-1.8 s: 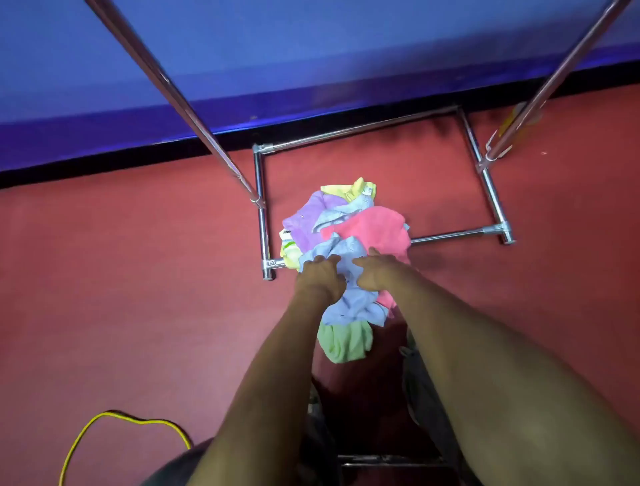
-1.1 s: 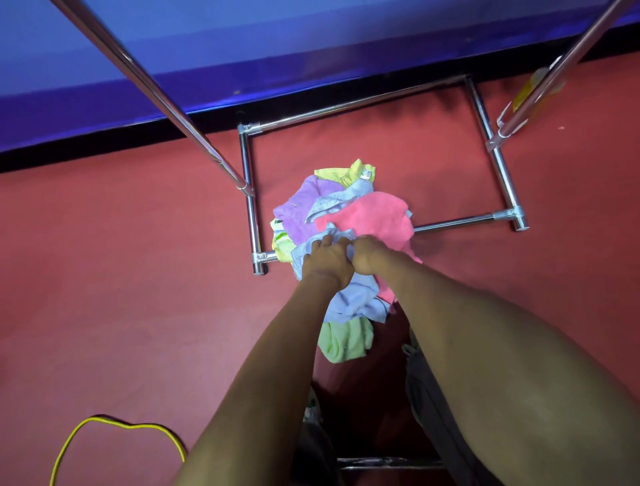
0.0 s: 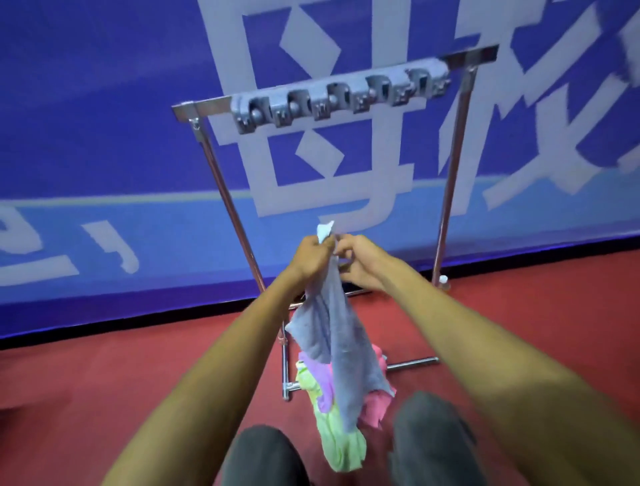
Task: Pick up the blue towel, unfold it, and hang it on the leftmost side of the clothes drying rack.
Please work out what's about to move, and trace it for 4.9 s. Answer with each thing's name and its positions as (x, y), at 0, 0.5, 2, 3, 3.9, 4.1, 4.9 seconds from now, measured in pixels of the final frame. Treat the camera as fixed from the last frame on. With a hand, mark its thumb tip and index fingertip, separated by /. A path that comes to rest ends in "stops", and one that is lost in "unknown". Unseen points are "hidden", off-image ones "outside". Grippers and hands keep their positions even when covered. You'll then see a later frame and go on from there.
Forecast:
light blue towel: (335, 333) (331, 278) (354, 211) (348, 221) (338, 264) (315, 231) (320, 267)
left hand: (331, 242)/(336, 254) (338, 174)/(337, 187) (299, 148)/(332, 168) (277, 160)/(290, 160) (301, 205)/(306, 211) (278, 182)/(288, 197) (260, 192)/(255, 196)
right hand: (332, 259)/(323, 236) (322, 201)/(319, 214) (364, 115)/(354, 131) (322, 159)/(316, 164) (329, 172)/(327, 199) (354, 148)/(333, 169) (361, 154)/(353, 168)

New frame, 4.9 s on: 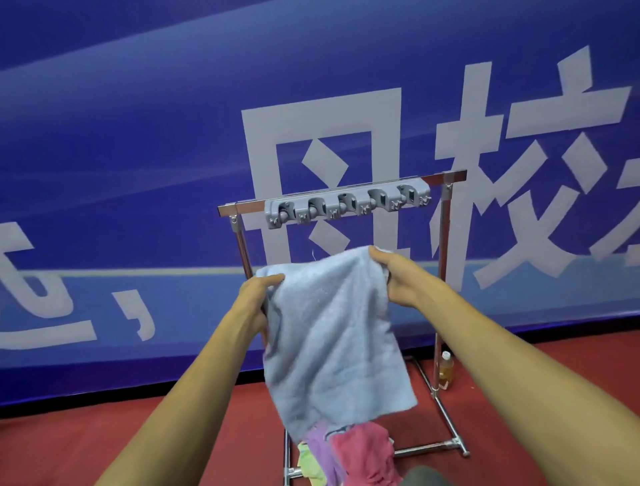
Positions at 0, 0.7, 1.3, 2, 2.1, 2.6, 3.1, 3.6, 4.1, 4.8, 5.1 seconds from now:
light blue towel: (332, 341) (343, 332) (349, 341) (348, 335) (346, 333) (347, 330) (343, 322) (333, 365) (330, 298) (329, 316) (330, 322)
left hand: (286, 277)/(280, 279) (278, 262)/(273, 281) (272, 308)/(289, 309) (259, 284)/(263, 286) (258, 286)/(263, 285) (256, 280)/(259, 280) (266, 300)/(276, 307) (298, 319)/(303, 330) (277, 289)/(277, 268) (263, 268)/(275, 269) (243, 280)/(257, 268)
right hand: (365, 251)/(359, 259) (398, 260)/(397, 257) (402, 284)/(401, 263) (421, 276)/(417, 264) (425, 274)/(417, 267) (436, 267)/(423, 264) (403, 295)/(400, 305) (357, 295)/(355, 307) (366, 250)/(354, 263) (355, 285)/(355, 294) (373, 293)/(386, 304)

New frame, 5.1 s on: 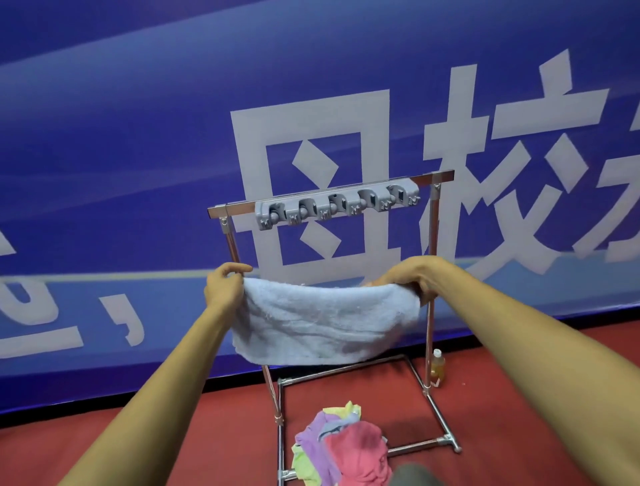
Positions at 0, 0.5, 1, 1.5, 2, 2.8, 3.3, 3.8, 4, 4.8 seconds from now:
light blue towel: (322, 322) (329, 313) (319, 301) (313, 301) (298, 270) (256, 234) (253, 235) (269, 259) (275, 263) (272, 264)
left hand: (234, 281)/(248, 270) (257, 284)/(263, 271) (244, 271)/(240, 284) (216, 253)/(227, 276) (202, 236)/(213, 248) (209, 220)/(210, 205) (194, 222)/(207, 206) (241, 245)/(245, 229) (257, 254)/(259, 245) (254, 283)/(261, 273)
right hand: (364, 293)/(377, 303) (395, 291)/(390, 277) (385, 248)/(388, 249) (382, 244)/(384, 259) (325, 249)/(338, 214) (294, 202)/(283, 189) (308, 219)/(293, 216) (287, 243)/(276, 219) (286, 249)/(276, 224) (298, 269)/(315, 264)

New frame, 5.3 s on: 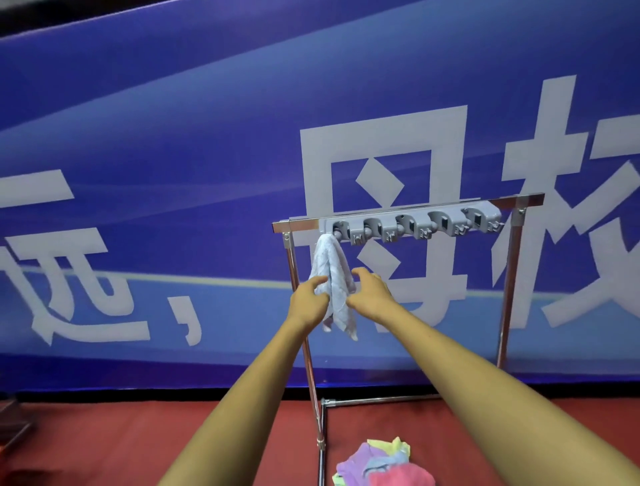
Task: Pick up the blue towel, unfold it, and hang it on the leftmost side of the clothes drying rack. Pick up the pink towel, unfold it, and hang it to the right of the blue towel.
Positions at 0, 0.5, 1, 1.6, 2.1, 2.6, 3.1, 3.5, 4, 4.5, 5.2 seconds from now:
pink towel: (400, 477) (400, 477) (400, 477) (400, 477) (400, 477) outside outside (395, 479) (393, 420) (408, 485) (379, 391)
left hand: (323, 301)/(327, 278) (367, 336)/(374, 309) (407, 428)/(407, 406) outside outside outside (387, 468)/(385, 477) (398, 414)/(392, 430) (388, 406)/(384, 386) (418, 351)/(429, 380) (382, 321)/(389, 317)
right hand: (351, 299)/(353, 273) (377, 340)/(382, 303) (416, 426)/(419, 392) outside outside outside (384, 459)/(380, 460) (402, 439)/(393, 416) (396, 393)/(406, 388) (414, 318)/(390, 354) (374, 358)/(374, 360)

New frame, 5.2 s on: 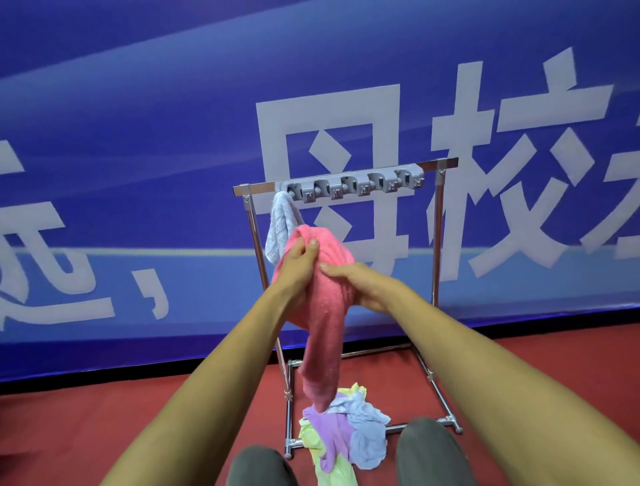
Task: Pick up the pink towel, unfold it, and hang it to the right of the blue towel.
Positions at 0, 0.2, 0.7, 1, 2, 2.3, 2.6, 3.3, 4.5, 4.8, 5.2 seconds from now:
pink towel: (322, 301) (332, 320) (347, 334) (332, 365) (343, 330) (335, 323) (342, 333) (346, 325) (357, 314) (353, 305) (352, 324)
left hand: (321, 243)/(327, 242) (331, 248)/(329, 255) (323, 260)/(331, 270) (338, 271)/(344, 288) (315, 268)/(316, 275) (312, 269)/(305, 271) (296, 274)/(297, 275) (278, 257)/(275, 260) (255, 262)/(261, 264) stops
right hand: (314, 268)/(318, 279) (334, 239)/(335, 248) (327, 280)/(326, 300) (349, 280)/(346, 291) (359, 258)/(359, 266) (363, 259)/(362, 268) (376, 254)/(374, 259) (418, 243)/(424, 244) (455, 244)/(445, 233) (458, 242)/(444, 238) (441, 259)/(438, 256)

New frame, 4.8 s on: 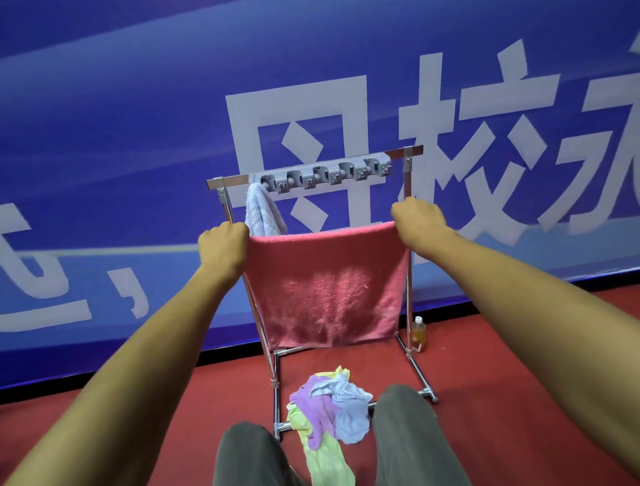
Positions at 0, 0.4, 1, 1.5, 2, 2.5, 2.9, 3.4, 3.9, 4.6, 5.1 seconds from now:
pink towel: (328, 287) (328, 305) (335, 298) (326, 333) (314, 319) (325, 339) (325, 306) (321, 301) (326, 295) (325, 312) (315, 304)
left hand: (227, 251)/(234, 251) (231, 253)/(235, 251) (263, 245)/(280, 257) (271, 270)/(277, 282) (276, 256)/(290, 264) (259, 265)/(269, 268) (257, 264)/(267, 263) (251, 256)/(259, 257) (240, 263)/(238, 266) (233, 263)/(237, 268) (237, 258)/(243, 257)
right hand: (418, 221)/(406, 218) (404, 238)/(401, 235) (392, 212)/(385, 250) (364, 272)/(366, 281) (394, 228)/(372, 264) (372, 312)/(371, 322) (356, 266)/(356, 284) (381, 263)/(373, 261) (396, 256)/(387, 252) (387, 265)/(384, 267) (369, 276)/(373, 275)

